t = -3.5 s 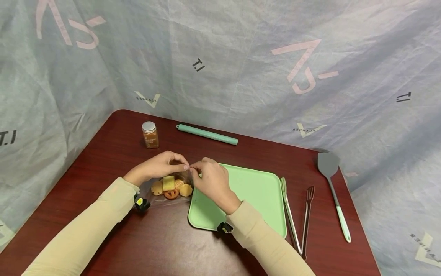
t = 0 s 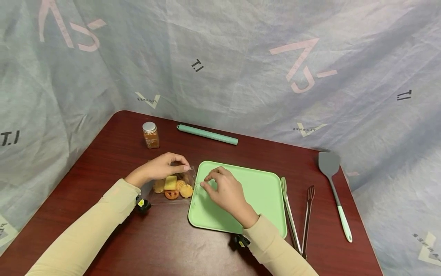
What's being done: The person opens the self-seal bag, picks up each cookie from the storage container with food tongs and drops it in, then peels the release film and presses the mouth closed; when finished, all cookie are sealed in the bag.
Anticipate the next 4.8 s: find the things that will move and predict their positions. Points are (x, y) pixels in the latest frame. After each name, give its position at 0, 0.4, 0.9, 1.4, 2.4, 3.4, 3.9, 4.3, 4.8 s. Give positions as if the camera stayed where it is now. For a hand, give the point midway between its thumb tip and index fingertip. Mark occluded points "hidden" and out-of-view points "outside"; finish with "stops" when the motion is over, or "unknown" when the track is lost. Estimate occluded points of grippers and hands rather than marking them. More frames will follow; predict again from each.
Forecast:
thin clear release film strip: (198, 186) (200, 192) (207, 217) (206, 239) (234, 247) stops
right hand: (205, 184) (211, 195) (225, 234) (221, 265) (246, 219) (199, 193) (199, 198) (198, 196) unknown

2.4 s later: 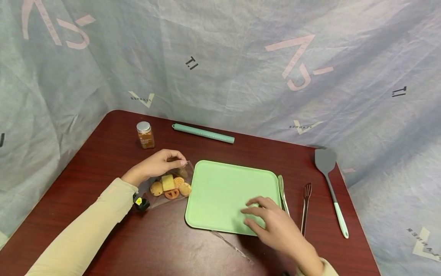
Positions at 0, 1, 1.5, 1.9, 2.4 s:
right hand: (243, 219) (196, 193) (195, 198) (194, 197) unknown

